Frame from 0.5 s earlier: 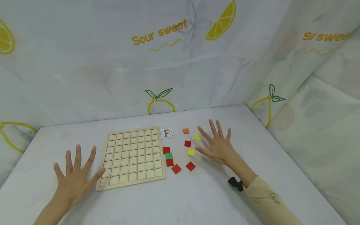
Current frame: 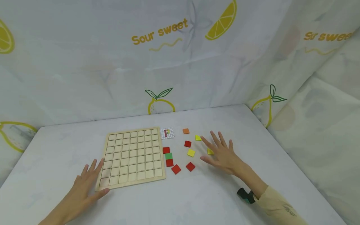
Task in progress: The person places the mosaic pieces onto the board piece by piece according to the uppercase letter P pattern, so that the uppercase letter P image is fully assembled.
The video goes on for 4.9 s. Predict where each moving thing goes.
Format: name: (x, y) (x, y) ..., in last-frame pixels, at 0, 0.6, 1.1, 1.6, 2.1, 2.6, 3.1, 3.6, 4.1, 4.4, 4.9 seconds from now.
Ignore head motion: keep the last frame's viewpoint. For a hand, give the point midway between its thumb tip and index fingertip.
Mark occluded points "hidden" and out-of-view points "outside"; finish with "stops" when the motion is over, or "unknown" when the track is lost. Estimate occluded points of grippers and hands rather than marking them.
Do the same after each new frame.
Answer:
yellow mosaic tile: (198, 137) (198, 137) (198, 137) (198, 137) (198, 137) (197, 138) (200, 134) (199, 133) (192, 132) (187, 131) (177, 132)
left hand: (109, 174) (107, 182) stops
right hand: (206, 147) (210, 147) (213, 146) (207, 138) (201, 139) (201, 138) (204, 135) (204, 134) (197, 132) (192, 131) (180, 132)

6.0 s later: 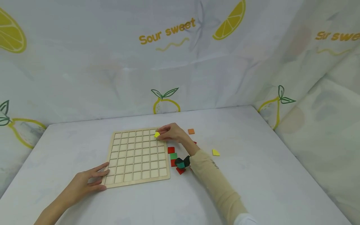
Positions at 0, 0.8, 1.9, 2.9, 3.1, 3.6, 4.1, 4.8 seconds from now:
yellow mosaic tile: (157, 134) (147, 136) stops
right hand: (161, 135) (150, 137) (150, 139) (167, 132) (175, 129) (195, 125) (198, 129) (196, 132)

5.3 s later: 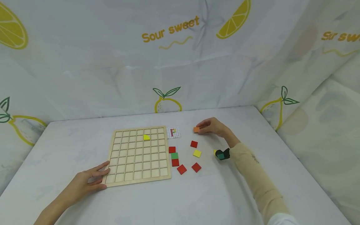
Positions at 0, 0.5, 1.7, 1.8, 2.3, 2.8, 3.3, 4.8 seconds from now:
orange square tile: (196, 129) (197, 128) (179, 130) (177, 130) (167, 132) (159, 132) (148, 134) (139, 138)
right hand: (202, 129) (204, 128) (185, 131) (183, 131) (174, 132) (165, 132) (154, 134) (146, 137)

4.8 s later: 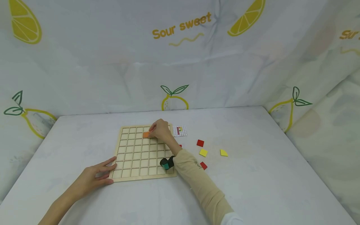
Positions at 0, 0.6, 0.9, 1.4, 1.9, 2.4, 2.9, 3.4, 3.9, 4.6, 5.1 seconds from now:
red square tile: (200, 143) (200, 143) (200, 143) (200, 143) (200, 143) (198, 143) (198, 142) (198, 142) (199, 141) (197, 134) (186, 133)
right hand: (152, 135) (165, 128) (178, 125) (201, 124) (211, 133) (202, 133) (202, 141) (203, 142) (204, 140) (202, 134) (191, 132)

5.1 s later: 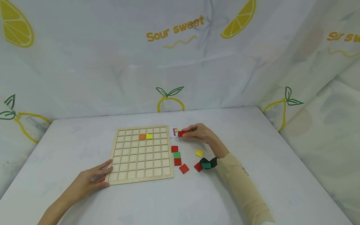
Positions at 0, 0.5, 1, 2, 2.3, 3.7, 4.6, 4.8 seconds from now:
red square tile: (182, 134) (169, 134) (161, 133) (141, 135) (139, 135) (135, 137) stops
right hand: (187, 133) (175, 134) (166, 133) (146, 134) (143, 135) (140, 136) (165, 130) (178, 133)

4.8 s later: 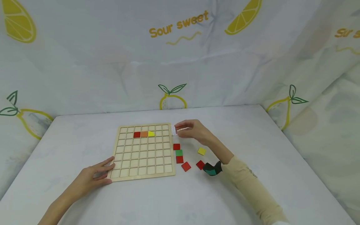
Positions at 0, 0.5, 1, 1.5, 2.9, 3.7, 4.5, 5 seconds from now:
red square tile: (200, 165) (200, 165) (200, 165) (201, 175) (200, 162) (185, 146) (159, 142) (146, 140)
right hand: (180, 130) (203, 143) (201, 157) (202, 170) (206, 163) (190, 146) (164, 141) (152, 140)

